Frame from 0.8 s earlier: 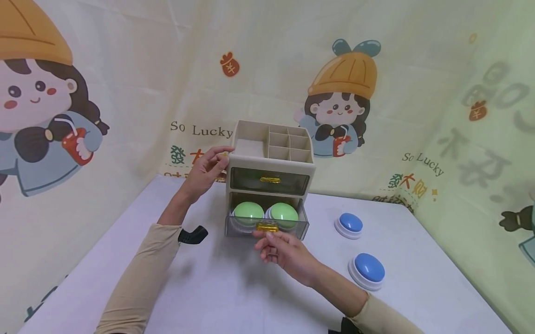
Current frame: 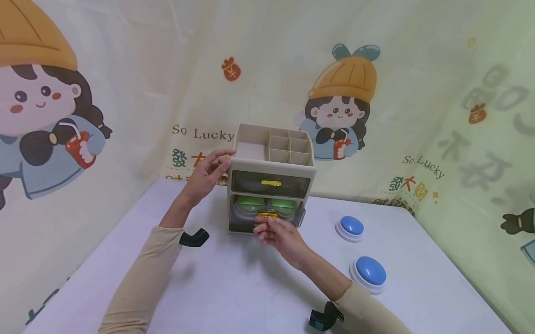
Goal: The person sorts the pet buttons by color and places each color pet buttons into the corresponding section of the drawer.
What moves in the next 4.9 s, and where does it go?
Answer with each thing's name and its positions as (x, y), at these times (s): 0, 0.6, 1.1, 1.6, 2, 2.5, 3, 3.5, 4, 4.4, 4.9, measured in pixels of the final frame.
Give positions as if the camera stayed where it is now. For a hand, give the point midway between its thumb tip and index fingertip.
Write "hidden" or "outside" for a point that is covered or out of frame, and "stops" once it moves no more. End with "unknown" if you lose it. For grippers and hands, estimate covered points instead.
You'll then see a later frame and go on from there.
translucent drawer with gold handle: (248, 226) (248, 226) (248, 226) (248, 226) (248, 226) (262, 225) (262, 226) (262, 234) (263, 245) (262, 249) (262, 251)
right hand: (259, 221) (259, 211) (255, 220) (257, 230) (258, 233) (261, 229) (261, 232) (262, 244) (261, 260) (259, 268) (256, 283)

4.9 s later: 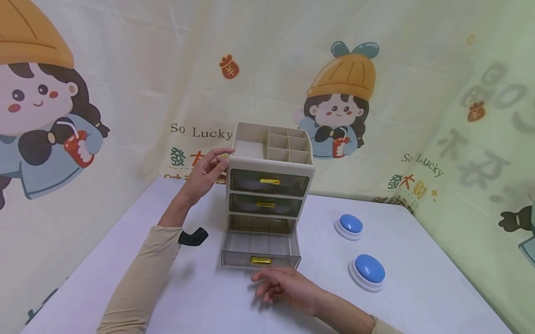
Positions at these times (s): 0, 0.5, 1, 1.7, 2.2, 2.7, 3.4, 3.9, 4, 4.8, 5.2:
blue pet button: (368, 271) (368, 271) (368, 271) (368, 271) (368, 271) (368, 271) (366, 270) (369, 259) (369, 256) (354, 254) (337, 247)
right hand: (255, 281) (266, 290) (291, 288) (329, 279) (356, 265) (367, 259) (362, 268) (367, 256) (367, 254) (352, 253) (334, 249)

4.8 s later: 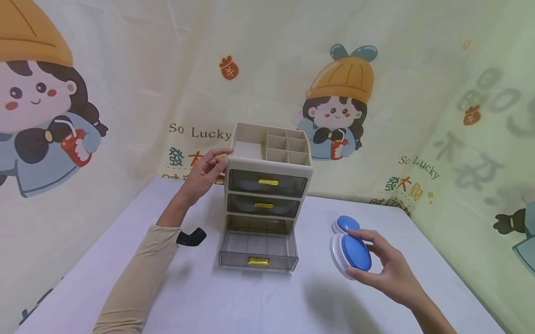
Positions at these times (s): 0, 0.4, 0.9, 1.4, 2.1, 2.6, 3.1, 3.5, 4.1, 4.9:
blue pet button: (352, 254) (335, 248) (322, 240) (308, 234) (284, 232) (272, 232) (257, 232) (251, 231) (241, 245) (241, 245)
right hand: (350, 254) (332, 249) (319, 240) (304, 234) (279, 231) (264, 232) (250, 230) (244, 228) (239, 232) (250, 233)

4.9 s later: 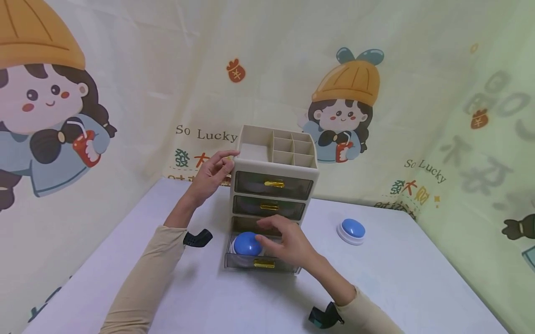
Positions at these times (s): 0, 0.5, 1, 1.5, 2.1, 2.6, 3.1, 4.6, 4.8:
right hand: (256, 234) (283, 230) (305, 229) (318, 227) (344, 219) (350, 220) stops

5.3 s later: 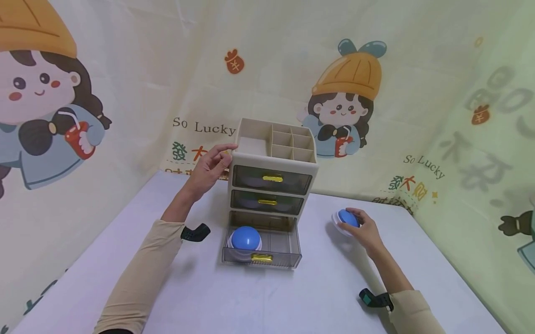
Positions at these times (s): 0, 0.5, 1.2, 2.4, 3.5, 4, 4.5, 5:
blue pet button: (346, 221) (340, 222) (327, 224) (300, 227) (280, 236) (279, 241) stops
right hand: (345, 218) (339, 220) (326, 223) (296, 226) (273, 239) (271, 239) (264, 248) (253, 278)

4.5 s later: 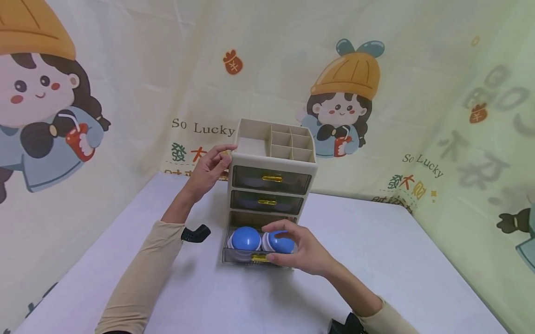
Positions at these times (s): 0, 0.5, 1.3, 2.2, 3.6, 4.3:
translucent drawer with gold handle: (262, 248) (262, 248) (262, 248) (263, 241) (262, 221) (264, 221)
right hand: (264, 247) (253, 277) (251, 281) (254, 263) (257, 226) (275, 256)

